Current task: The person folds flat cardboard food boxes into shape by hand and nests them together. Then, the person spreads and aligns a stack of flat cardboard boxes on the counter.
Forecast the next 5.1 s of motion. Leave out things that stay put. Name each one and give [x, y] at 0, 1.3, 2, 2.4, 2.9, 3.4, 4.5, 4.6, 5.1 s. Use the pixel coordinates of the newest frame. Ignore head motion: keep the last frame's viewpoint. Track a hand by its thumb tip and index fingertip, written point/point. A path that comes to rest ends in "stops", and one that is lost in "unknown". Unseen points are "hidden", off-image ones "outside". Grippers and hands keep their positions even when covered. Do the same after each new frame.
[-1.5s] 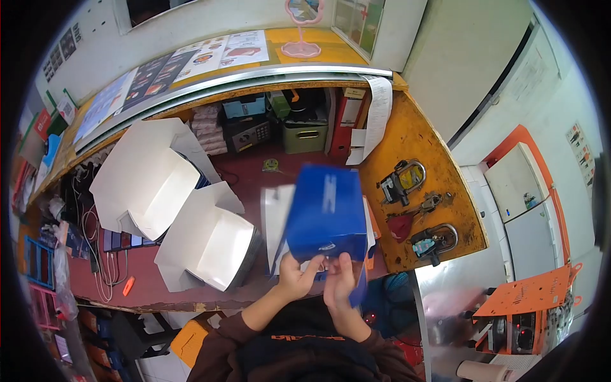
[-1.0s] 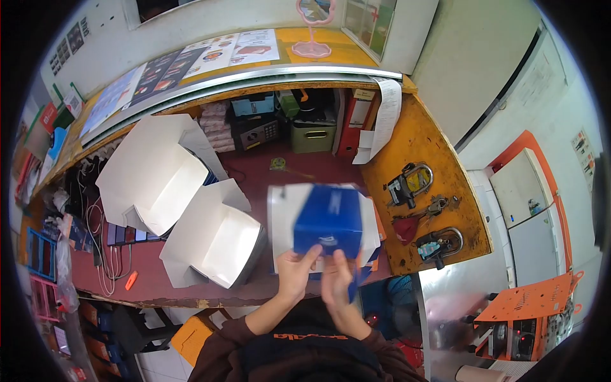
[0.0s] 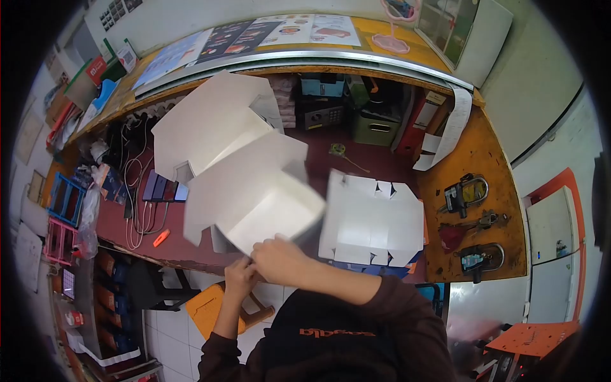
blue and orange cardboard food box: [260, 199] [276, 206] hidden hidden hidden [277, 211] stops
blue and orange cardboard food box: [370, 220] [370, 220] [442, 266] [456, 302] [466, 318] [434, 238] [396, 218] [412, 218] [406, 194]
left hand: [255, 271]/[253, 267] [295, 272]/[291, 266] [393, 264]/[396, 250] [413, 269]/[416, 256] [427, 266]/[427, 252] [408, 263]/[419, 238] [343, 237]/[379, 249] [355, 242]/[369, 266] [376, 240]/[379, 231]
right hand: [258, 269]/[266, 263] [296, 228]/[295, 211] [416, 279]/[414, 278] [428, 301]/[427, 300] [454, 305]/[453, 302] [452, 288]/[459, 279] [439, 255]/[435, 239] [432, 259]/[435, 242] [455, 246]/[449, 236]

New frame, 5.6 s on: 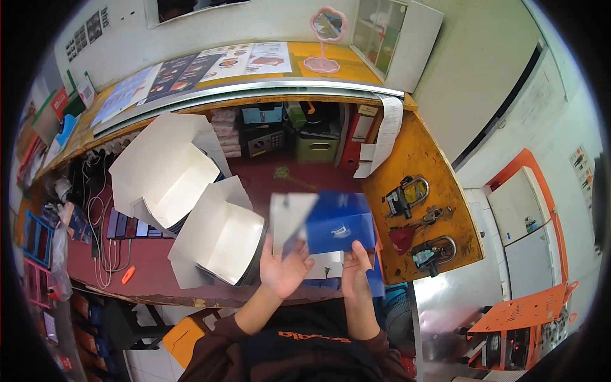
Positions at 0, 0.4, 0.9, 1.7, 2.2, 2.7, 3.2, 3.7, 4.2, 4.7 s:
blue and orange cardboard food box: [332, 227] [323, 249] [241, 213] [211, 234] [212, 230] stops
blue and orange cardboard food box: [291, 215] [291, 215] [291, 215] [291, 215] [291, 215] [291, 215] [313, 224] [325, 229] [322, 203] [347, 213]
left hand: [292, 242]/[307, 237] [313, 266]/[308, 272] [248, 278]/[240, 260] [222, 294]/[223, 293] [208, 279]/[203, 268] [236, 278]/[216, 275] [314, 279]/[313, 261] [312, 255]/[309, 253] [311, 242]/[311, 231] [326, 243]/[331, 232]
right hand: [353, 243]/[362, 228] [332, 249]/[341, 236] [263, 284]/[266, 276] [232, 286]/[234, 284] [213, 273]/[221, 272] [237, 208]/[246, 208] [333, 235]/[319, 237] [304, 284]/[307, 275] [363, 264]/[358, 260] [381, 264]/[380, 261]

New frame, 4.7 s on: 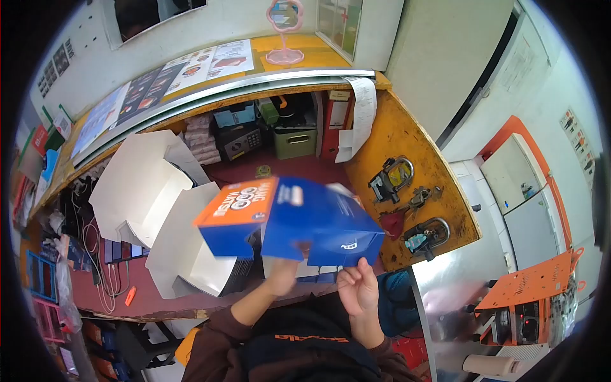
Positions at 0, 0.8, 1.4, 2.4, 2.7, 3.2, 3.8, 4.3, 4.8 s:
blue and orange cardboard food box: [296, 222] [315, 251] [341, 200] [300, 219] [291, 220] [296, 252] [177, 247] [182, 238] [194, 238]
left hand: [304, 244]/[309, 231] [255, 228]/[277, 227] [280, 235]/[292, 248] [292, 257]/[291, 251] [267, 251]/[276, 239] [288, 274]/[279, 277] [214, 303]/[205, 288] [208, 303]/[209, 299] [200, 294]/[196, 284]
right hand: [366, 259]/[364, 256] [377, 259]/[367, 240] [349, 257]/[368, 238] [335, 253]/[339, 253] [325, 244]/[332, 234] [307, 251]/[317, 235] [225, 311]/[224, 307] [218, 293]/[218, 290] [206, 291]/[203, 285]

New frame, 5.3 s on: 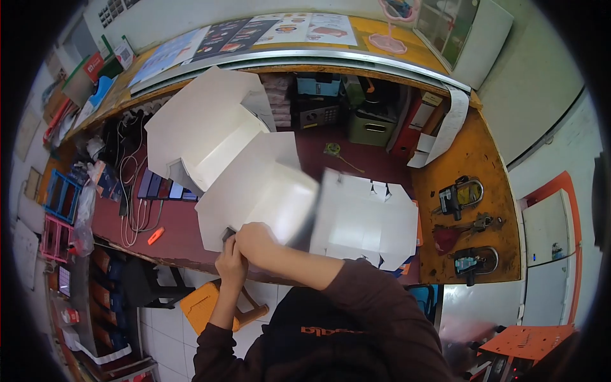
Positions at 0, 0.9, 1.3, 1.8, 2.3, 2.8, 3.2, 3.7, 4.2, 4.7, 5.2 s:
blue and orange cardboard food box: [367, 218] [370, 216] [371, 217] [386, 196] [395, 209] [443, 231] [441, 233] [417, 237] [413, 226] [379, 190] [388, 227]
left hand: [243, 248]/[240, 236] [359, 255]/[359, 251] [358, 237]/[356, 236] [365, 218]/[364, 202] [392, 256]/[393, 235] [376, 231]/[392, 220] [376, 225]/[391, 221] [380, 244]/[379, 235] [342, 207]/[363, 212] [365, 253]/[368, 218] [363, 267]/[378, 234]
right hand: [247, 247]/[252, 245] [341, 266]/[344, 259] [342, 270]/[346, 259] [409, 258]/[403, 255] [436, 269]/[435, 261] [384, 280]/[408, 263] [375, 263]/[391, 255] [399, 273]/[417, 259] [384, 270]/[388, 256] [432, 256]/[447, 243] [376, 252]/[380, 240]

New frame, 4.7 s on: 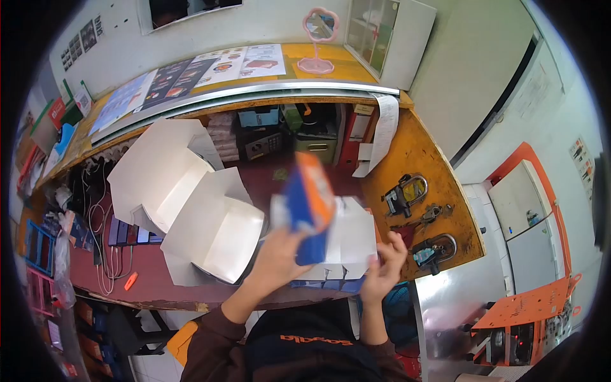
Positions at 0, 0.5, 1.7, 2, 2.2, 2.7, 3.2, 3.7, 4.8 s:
blue and orange cardboard food box: [310, 205] [330, 237] [344, 222] [367, 260] [345, 245] [337, 228] [341, 233] [346, 251] [213, 226]
left hand: [312, 264]/[306, 232] [317, 278]/[321, 245] [276, 220]/[307, 218] [295, 239]/[323, 244] [330, 264]/[333, 247] [329, 254]/[332, 251] [311, 253]/[312, 253] [301, 258]/[290, 238] [222, 292]/[222, 290]
right hand: [376, 255]/[389, 240] [325, 262]/[326, 251] [385, 251]/[381, 240] [372, 259]/[379, 243] [355, 257]/[361, 247] [359, 252]/[358, 248] [351, 253]/[367, 236] [306, 273]/[312, 248] [233, 283]/[235, 280]

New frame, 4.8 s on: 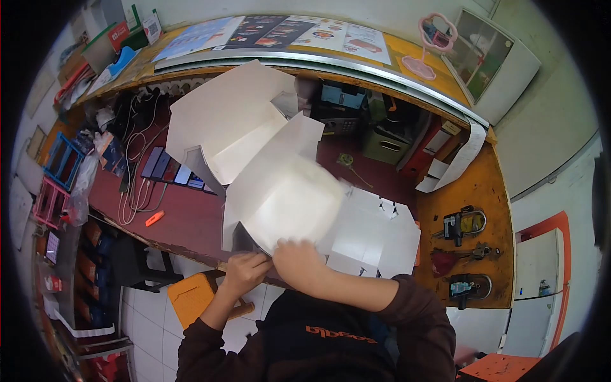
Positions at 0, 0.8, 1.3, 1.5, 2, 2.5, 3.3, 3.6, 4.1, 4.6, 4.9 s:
blue and orange cardboard food box: [373, 234] [373, 234] [373, 234] [381, 229] [403, 226] [421, 230] [470, 271] [429, 268] [453, 277] [415, 237] [414, 225]
left hand: [266, 266]/[268, 264] [274, 254]/[258, 237] [316, 271]/[312, 263] [352, 273]/[359, 257] [360, 230]/[356, 233] [391, 262]/[395, 248] [398, 251]/[408, 247] [372, 234]/[376, 229] [361, 245]/[389, 274] [392, 262]/[396, 246] [394, 256]/[395, 241]
right hand: [284, 261]/[287, 259] [299, 174]/[312, 168] [361, 178]/[354, 174] [386, 230]/[375, 229] [341, 277]/[343, 271] [443, 284]/[440, 280] [376, 290]/[404, 272] [451, 295]/[443, 275] [431, 287]/[440, 269] [451, 270]/[430, 249] [435, 263]/[416, 243]

